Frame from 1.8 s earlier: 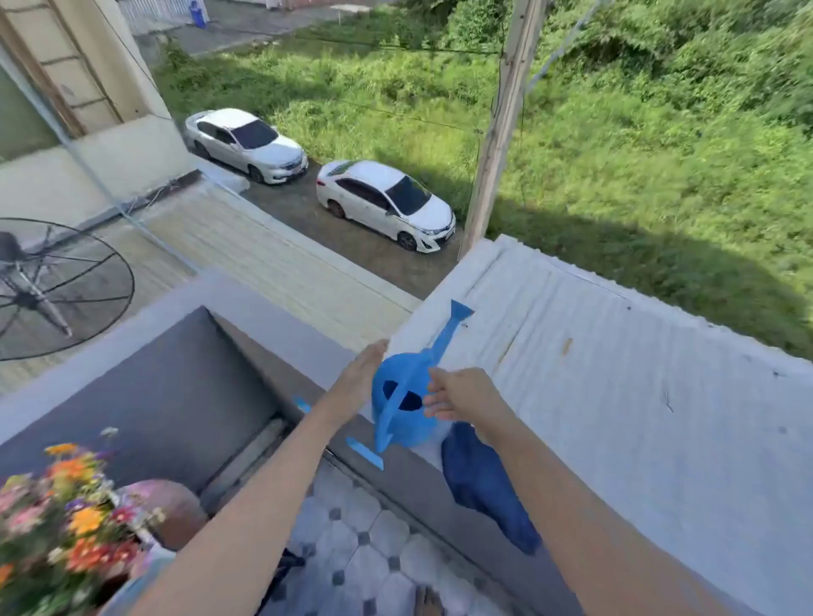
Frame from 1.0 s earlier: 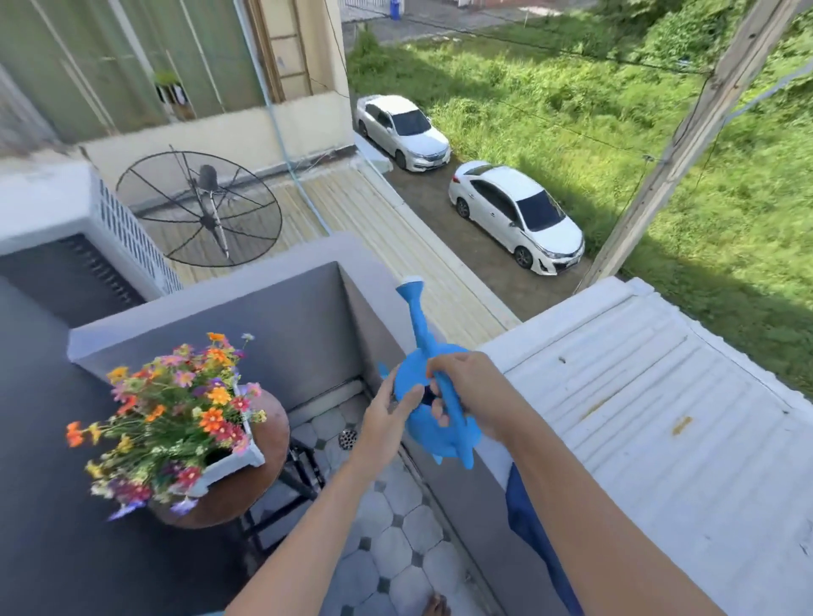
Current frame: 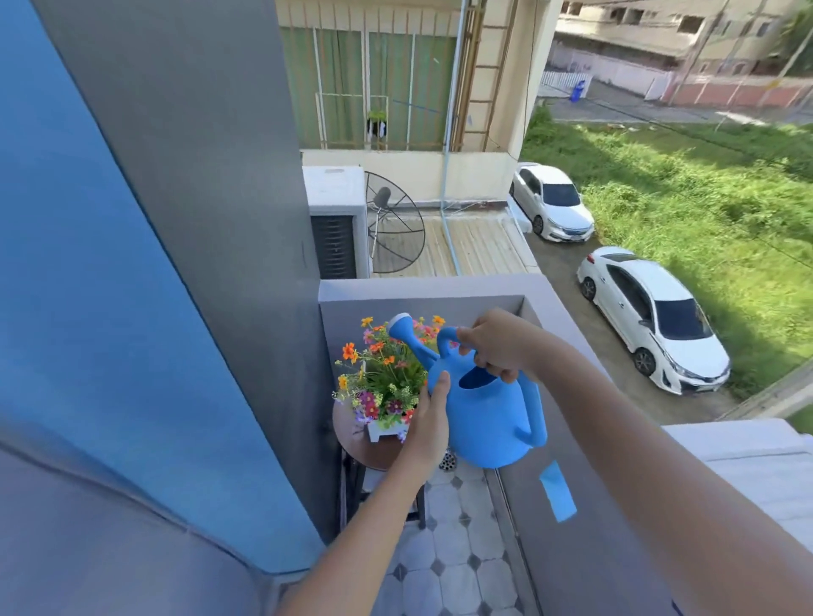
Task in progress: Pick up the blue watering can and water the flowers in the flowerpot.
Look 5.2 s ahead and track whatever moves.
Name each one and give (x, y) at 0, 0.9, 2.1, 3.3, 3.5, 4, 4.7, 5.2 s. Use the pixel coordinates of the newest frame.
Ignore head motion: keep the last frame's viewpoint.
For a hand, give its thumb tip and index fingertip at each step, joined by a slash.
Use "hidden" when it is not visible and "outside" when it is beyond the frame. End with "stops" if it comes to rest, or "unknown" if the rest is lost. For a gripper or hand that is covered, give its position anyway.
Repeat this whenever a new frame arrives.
blue watering can: (486, 409) (508, 387) (469, 420) (544, 447) (544, 439) (515, 391) (501, 356) (472, 380)
left hand: (446, 374)/(452, 368) (472, 339)/(487, 343) (422, 384)/(439, 382) (498, 393)/(506, 404) (500, 385)/(507, 398) (473, 343)/(483, 353) (458, 308)/(475, 322) (432, 337)/(450, 343)
right hand: (468, 336)/(466, 355) (496, 317)/(494, 329) (427, 341)/(441, 369) (515, 353)/(523, 386) (516, 347)/(522, 379) (489, 306)/(497, 334) (473, 276)/(479, 303) (449, 298)/(454, 324)

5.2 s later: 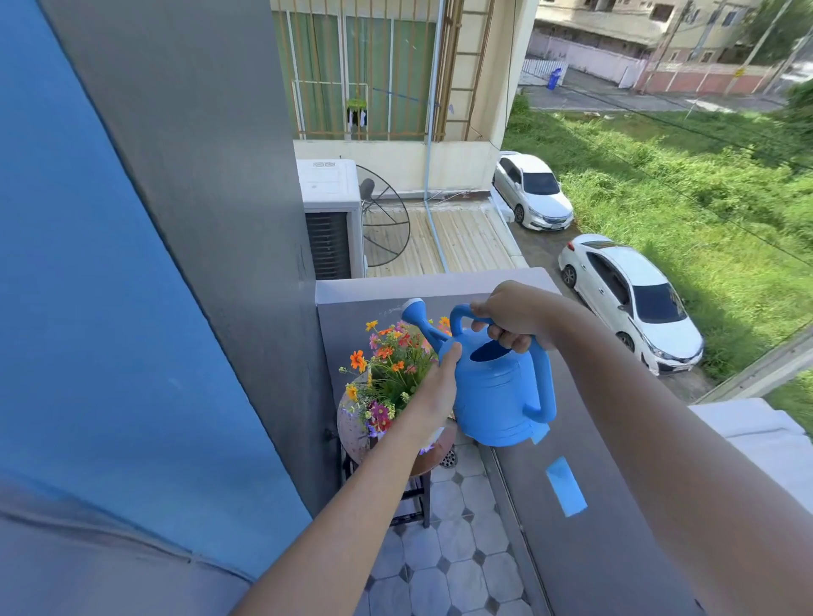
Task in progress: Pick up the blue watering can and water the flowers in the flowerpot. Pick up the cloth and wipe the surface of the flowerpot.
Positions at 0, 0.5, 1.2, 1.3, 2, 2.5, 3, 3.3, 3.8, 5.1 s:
blue watering can: (494, 387) (563, 430) (711, 467) (717, 461) (705, 454) stops
dark blue cloth: outside outside outside outside outside outside outside outside outside (506, 435)
left hand: (457, 346)/(475, 352) (539, 388)/(529, 397) (739, 444)/(725, 439) (736, 440)/(729, 434) (703, 420)/(699, 418) (704, 411)/(697, 410) outside (789, 586)/(794, 569) (754, 601)/(750, 594) (446, 421)/(451, 422)
right hand: (474, 304)/(479, 332) (553, 352)/(554, 378) (785, 450)/(759, 448) (779, 450)/(756, 448) (729, 436)/(724, 432) (742, 444)/(722, 437) outside outside/(807, 604) outside (542, 416)/(531, 407)

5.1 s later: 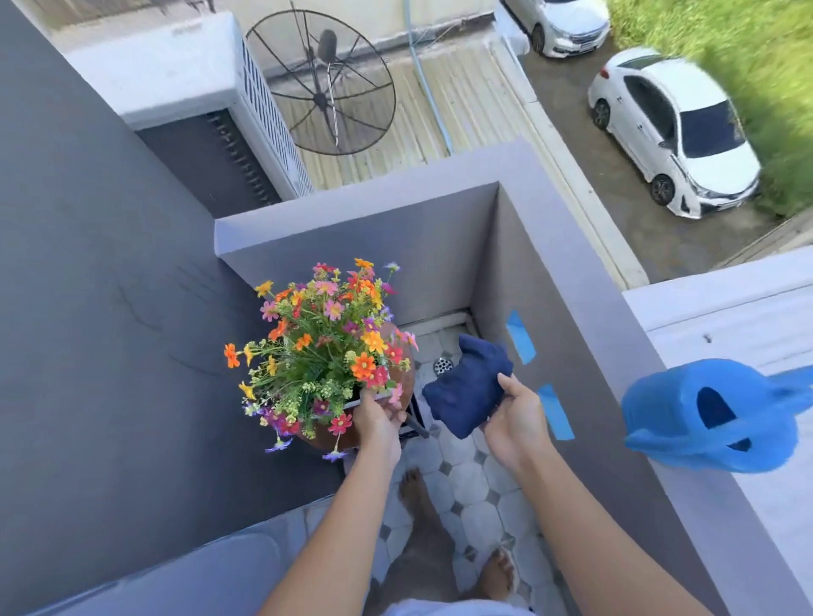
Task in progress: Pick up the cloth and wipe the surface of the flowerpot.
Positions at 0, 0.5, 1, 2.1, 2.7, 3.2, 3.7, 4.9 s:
dark blue cloth: (467, 386) (442, 370) (455, 337) (454, 319) (551, 260) (545, 275) (518, 328) (609, 363)
white flowerpot with colorful flowers: (325, 356) (314, 340) (319, 267) (307, 140) (323, 133) (324, 108) (316, 72) (399, 148)
left hand: (381, 392)/(387, 393) (345, 395)/(349, 388) (323, 383)/(320, 397) (325, 286)/(326, 315) (374, 319)/(380, 345) (381, 288)/(390, 321) (361, 255)/(363, 282) (282, 185)/(273, 279)
right hand: (496, 380)/(484, 366) (475, 365)/(462, 349) (469, 307)/(469, 288) (440, 379)/(426, 345) (506, 292)/(521, 247) (512, 277)/(534, 220) (491, 330)/(501, 286) (579, 228)/(631, 238)

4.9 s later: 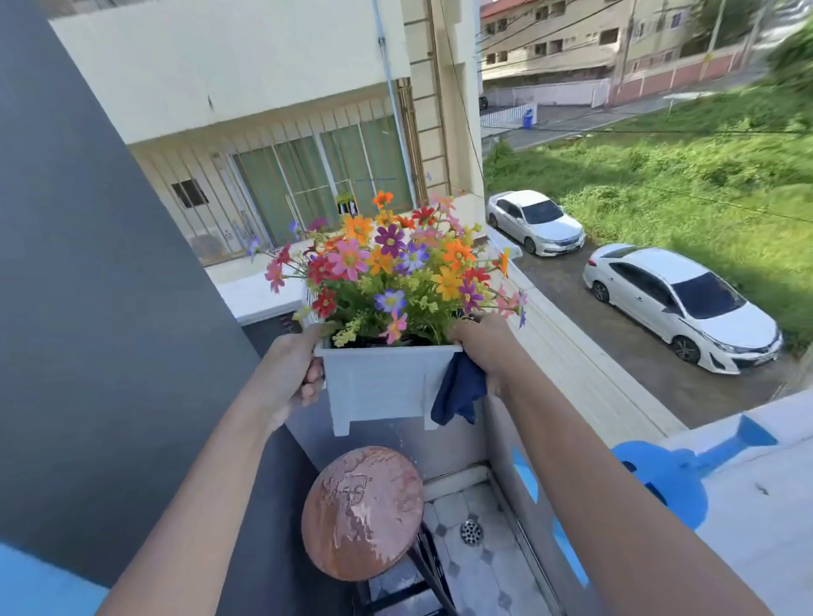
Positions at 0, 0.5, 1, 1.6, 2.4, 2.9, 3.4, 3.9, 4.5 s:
dark blue cloth: (460, 387) (434, 400) (397, 381) (400, 362) (389, 354) (431, 322) (389, 356) (395, 397) (436, 369)
white flowerpot with colorful flowers: (391, 320) (391, 322) (344, 313) (341, 306) (318, 304) (332, 310) (321, 309) (331, 318) (334, 314)
left hand: (326, 324)/(320, 353) (385, 375)/(334, 370) (343, 355)/(345, 360) (332, 351)/(335, 356) (317, 349)/(316, 354) (336, 364)/(336, 368) (329, 360)/(328, 360) (329, 361)/(340, 359) (316, 369)/(324, 374)
right hand: (448, 337)/(464, 337) (440, 347)/(461, 354) (394, 345)/(404, 336) (389, 386)/(393, 357) (382, 378)/(375, 352) (427, 298)/(432, 274) (388, 392)/(381, 370) (387, 373)/(390, 350) (439, 337)/(441, 326)

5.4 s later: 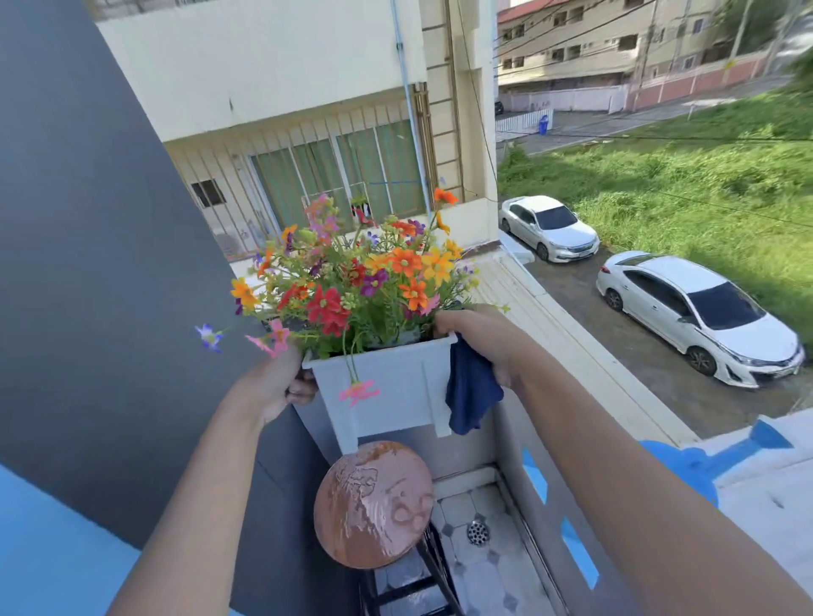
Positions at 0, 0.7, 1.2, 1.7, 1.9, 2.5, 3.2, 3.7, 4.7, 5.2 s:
dark blue cloth: (471, 385) (427, 395) (421, 384) (421, 384) (419, 365) (454, 361) (410, 331) (450, 327) (427, 369) (489, 356)
white flowerpot with colorful flowers: (371, 324) (375, 302) (365, 304) (356, 291) (354, 291) (344, 298) (331, 291) (354, 301) (354, 297) (384, 312)
left hand: (309, 341)/(315, 370) (382, 316)/(376, 342) (372, 350)/(383, 356) (345, 338)/(355, 343) (352, 344)/(360, 348) (349, 343)/(356, 352) (354, 346)/(356, 350) (360, 356)/(365, 366) (361, 350)/(374, 358) unknown
right hand: (435, 336)/(447, 336) (428, 331)/(446, 339) (415, 332)/(439, 342) (412, 377)/(421, 349) (406, 356)/(417, 326) (447, 353)/(457, 326) (398, 359)/(394, 327) (452, 286)/(448, 281) (421, 362)/(423, 334) (475, 299)/(469, 310)

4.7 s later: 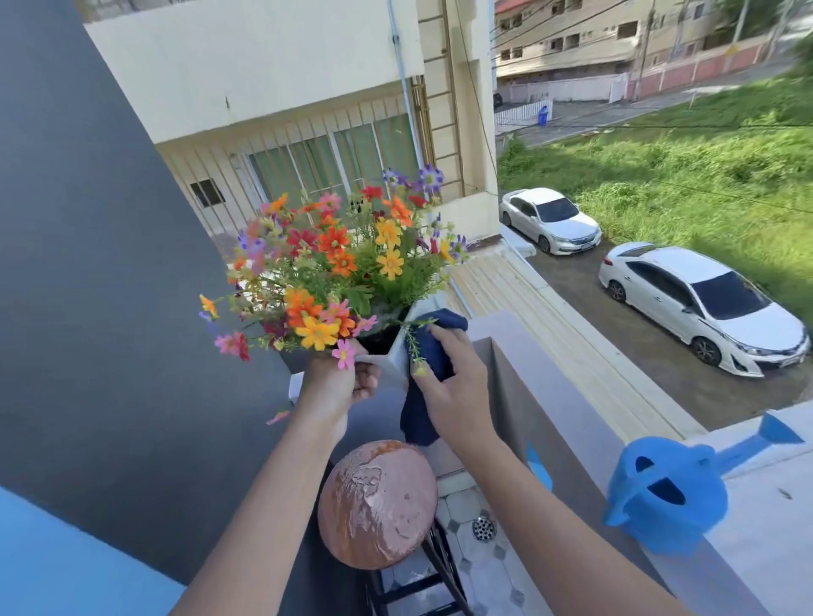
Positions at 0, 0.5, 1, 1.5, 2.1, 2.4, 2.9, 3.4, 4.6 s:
dark blue cloth: (426, 371) (489, 356) (488, 383) (441, 394) (415, 405) (412, 381) (449, 341) (420, 335) (416, 382)
white flowerpot with colorful flowers: (349, 298) (380, 313) (379, 323) (379, 307) (360, 312) (347, 306) (348, 315) (341, 300) (333, 328)
right hand: (419, 363)/(421, 334) (474, 298)/(467, 309) (462, 329)/(461, 336) (450, 330)/(468, 341) (403, 342)/(419, 356) (408, 336)/(411, 323) (442, 318)/(439, 305) (412, 349)/(405, 319) (416, 367)/(421, 342)

